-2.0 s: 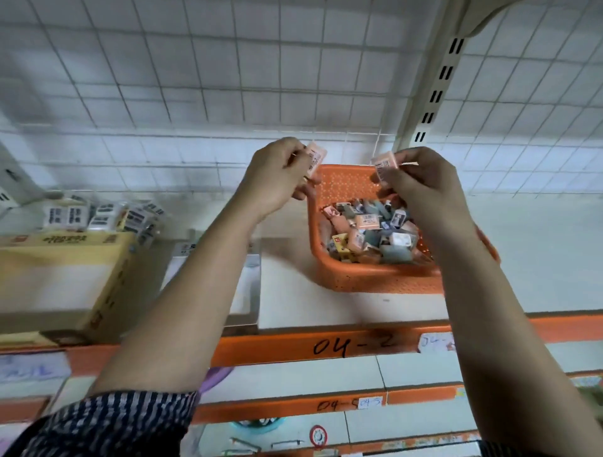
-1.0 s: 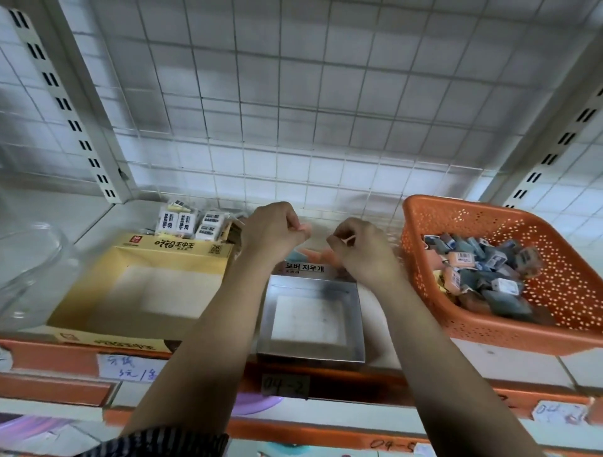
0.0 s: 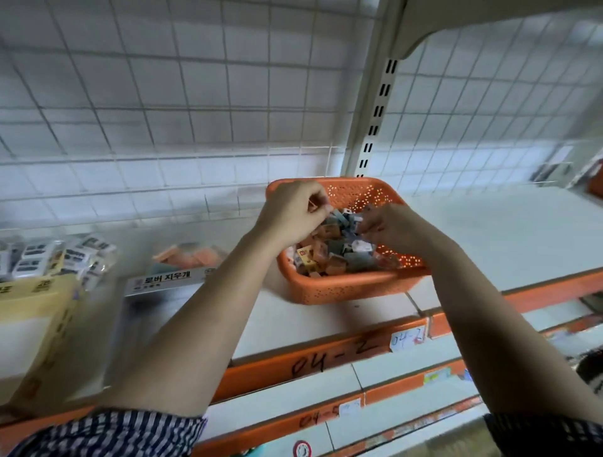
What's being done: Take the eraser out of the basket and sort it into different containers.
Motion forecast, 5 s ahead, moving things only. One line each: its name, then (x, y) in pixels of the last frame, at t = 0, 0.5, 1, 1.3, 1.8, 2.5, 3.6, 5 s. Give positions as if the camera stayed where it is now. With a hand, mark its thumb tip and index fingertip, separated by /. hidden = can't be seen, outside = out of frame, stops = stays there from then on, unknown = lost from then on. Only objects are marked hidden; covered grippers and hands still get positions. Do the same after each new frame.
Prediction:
pink eraser: (329, 231) (329, 231) (329, 231) (329, 231) (329, 231) (323, 190) (144, 240) (166, 257)
blue eraser: hidden hidden hidden hidden (352, 235) (362, 195) (193, 259) (193, 259)
left hand: (330, 207)/(332, 206) (330, 208)/(334, 206) (329, 211)/(330, 210) (334, 208)/(337, 206) (332, 218)/(337, 214) (326, 193)/(322, 188) (145, 241)/(140, 224) (309, 194)/(313, 188)
right hand: (363, 237)/(356, 234) (359, 231)/(356, 235) (351, 241)/(351, 237) (353, 241)/(349, 239) (351, 239)/(349, 237) (363, 196)/(359, 194) (194, 230)/(182, 231) (324, 251)/(316, 241)

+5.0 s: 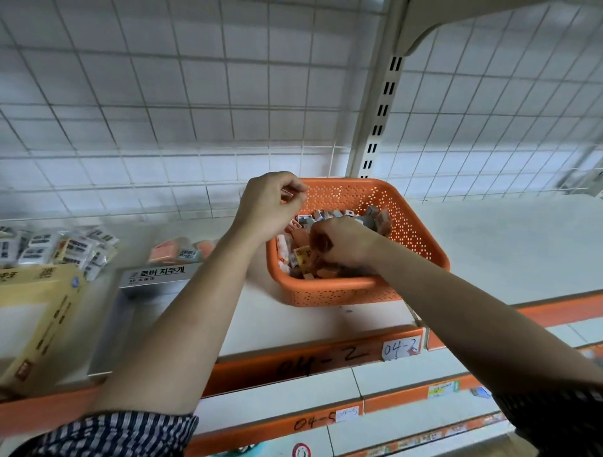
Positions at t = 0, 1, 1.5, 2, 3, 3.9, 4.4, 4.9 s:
pink eraser: hidden (357, 207) (224, 198) (201, 244) hidden (211, 246) stops
pink eraser: hidden hidden (186, 192) (139, 232) (181, 235) stops
left hand: (304, 194)/(307, 188) (321, 236)/(310, 224) (185, 186)/(184, 188) (132, 226)/(131, 229) (274, 194)/(276, 193) (347, 235)/(350, 233) (354, 256)/(347, 246) (331, 217)/(329, 216)
right hand: (319, 252)/(312, 242) (364, 205)/(363, 204) (235, 199)/(236, 190) (198, 238)/(203, 235) (321, 240)/(318, 241) (378, 197)/(377, 202) (377, 202)/(377, 208) (371, 191)/(371, 197)

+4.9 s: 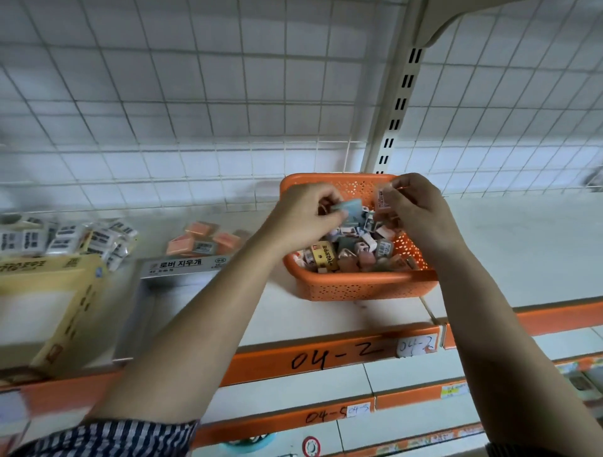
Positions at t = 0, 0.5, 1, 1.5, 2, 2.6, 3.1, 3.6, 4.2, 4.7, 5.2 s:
pink eraser: (383, 199) (208, 197) (206, 238) hidden hidden hidden hidden hidden hidden hidden hidden
blue eraser: (347, 211) (172, 202) (150, 224) (158, 235) (165, 246) stops
blue eraser: hidden hidden hidden hidden hidden hidden hidden (401, 201) (408, 202) (391, 188) (224, 189)
blue eraser: hidden hidden hidden hidden hidden hidden hidden hidden hidden (358, 191) (164, 173)
left hand: (345, 212)/(343, 211) (168, 203)/(171, 204) (139, 220)/(144, 225) (177, 228)/(170, 232) (233, 196)/(233, 193) (312, 198)/(309, 190) (315, 199)/(312, 191) (353, 195)/(356, 190) (354, 214)/(355, 211) (365, 191)/(356, 182) (168, 170)/(167, 171)
right hand: (386, 186)/(386, 192) (212, 195)/(212, 190) (210, 234)/(213, 226) (217, 206)/(209, 196) (287, 188)/(281, 177) (371, 233)/(370, 235) (370, 266)/(356, 259) (406, 192)/(404, 198) (414, 191)/(408, 192) (395, 178)/(389, 180) (224, 180)/(223, 186)

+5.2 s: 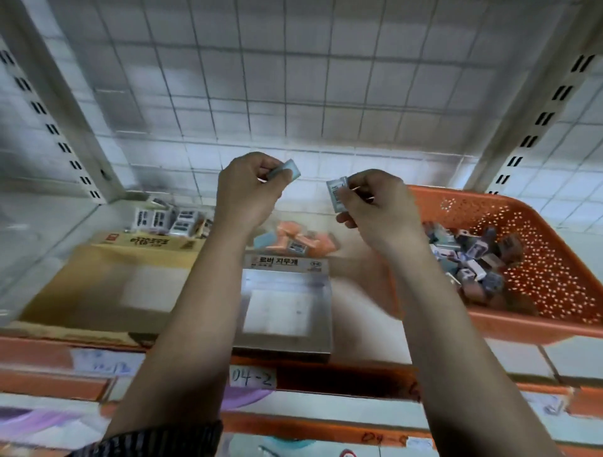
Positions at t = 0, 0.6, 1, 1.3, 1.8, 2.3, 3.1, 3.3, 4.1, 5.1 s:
blue eraser: (338, 194) (298, 241) (298, 241) (298, 241) (298, 241) (298, 241) (298, 241) (298, 241) (298, 241) hidden
blue eraser: (285, 172) (262, 200) (266, 211) (269, 219) (273, 232) (273, 232) (273, 232) (273, 232) (273, 232) hidden
blue eraser: hidden hidden hidden hidden hidden hidden (525, 225) (531, 227) (529, 220) (289, 235)
blue eraser: hidden hidden hidden hidden hidden hidden hidden hidden (463, 207) (245, 219)
left hand: (287, 170)/(286, 170) (265, 198)/(260, 195) (283, 222)/(272, 223) (325, 190)/(323, 185) (433, 188)/(430, 184) (429, 199)/(424, 193) (454, 230)/(458, 226) (449, 244)/(446, 238) (459, 213)/(461, 204) (244, 211)/(243, 223)
right hand: (341, 185)/(340, 192) (303, 221)/(304, 218) (318, 195)/(310, 188) (387, 177)/(378, 169) (481, 209)/(473, 205) (443, 234)/(425, 225) (551, 206)/(522, 208) (562, 207)/(531, 209) (548, 204)/(525, 199) (288, 228)/(292, 225)

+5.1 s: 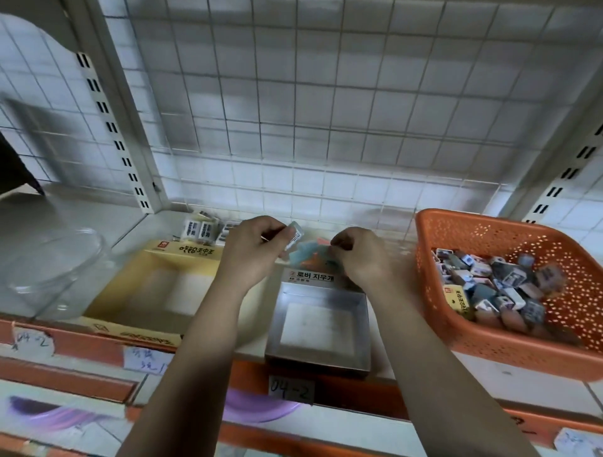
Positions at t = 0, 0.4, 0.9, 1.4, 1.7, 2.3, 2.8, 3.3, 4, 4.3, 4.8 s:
blue eraser: (293, 235) (310, 248) hidden hidden hidden hidden hidden hidden hidden hidden hidden
small white eraser with printed sleeve: hidden hidden hidden hidden hidden hidden (591, 268) (597, 254) (213, 199) (122, 202) (111, 227)
small white and blue eraser: hidden hidden hidden hidden hidden hidden hidden (506, 235) (88, 173) outside (56, 203)
left hand: (293, 227)/(291, 239) (317, 245)/(307, 247) (315, 236)/(311, 239) (445, 207)/(443, 212) (476, 221)/(477, 223) (484, 228)/(485, 226) (478, 263)/(476, 255) (491, 246)/(493, 227) (159, 190)/(153, 161) (61, 171)/(60, 173) (98, 205)/(98, 207)
right hand: (328, 246)/(331, 243) (353, 225)/(346, 228) (413, 201)/(403, 204) (517, 223)/(507, 227) (501, 254)/(492, 249) (485, 260)/(489, 254) (567, 259)/(571, 262) (578, 241)/(574, 245) (223, 214)/(220, 190) (142, 211)/(143, 197) (129, 234)/(129, 225)

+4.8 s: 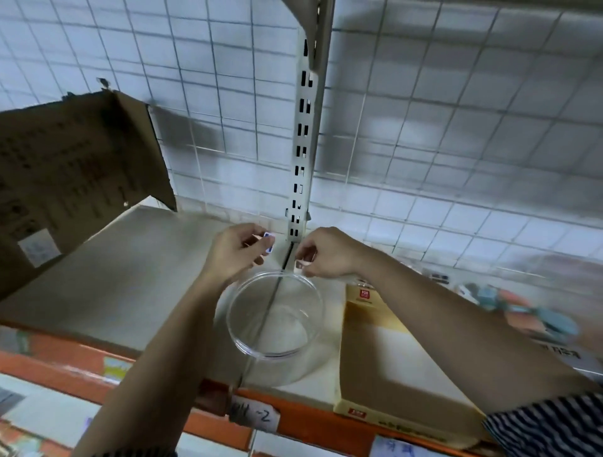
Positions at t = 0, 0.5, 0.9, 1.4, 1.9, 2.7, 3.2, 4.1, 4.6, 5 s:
small white eraser with printed sleeve: (301, 267) (282, 257) (257, 257) (256, 270) (256, 270) hidden hidden hidden hidden hidden
small white and blue eraser: (268, 242) (251, 243) (234, 238) (243, 255) (253, 276) hidden hidden hidden hidden hidden
small white eraser with printed sleeve: hidden hidden hidden hidden hidden hidden hidden outside outside (467, 238)
small white eraser with printed sleeve: hidden hidden hidden hidden hidden hidden hidden hidden outside (397, 176)
left hand: (275, 237)/(272, 239) (259, 240)/(259, 242) (249, 247)/(249, 234) (249, 272)/(242, 266) (455, 185)/(450, 189) outside outside outside outside (413, 196)/(393, 196)
right hand: (302, 271)/(295, 259) (291, 258)/(278, 254) (260, 269)/(264, 261) (297, 246)/(293, 239) (514, 205)/(506, 197) outside outside outside outside (472, 230)/(473, 233)

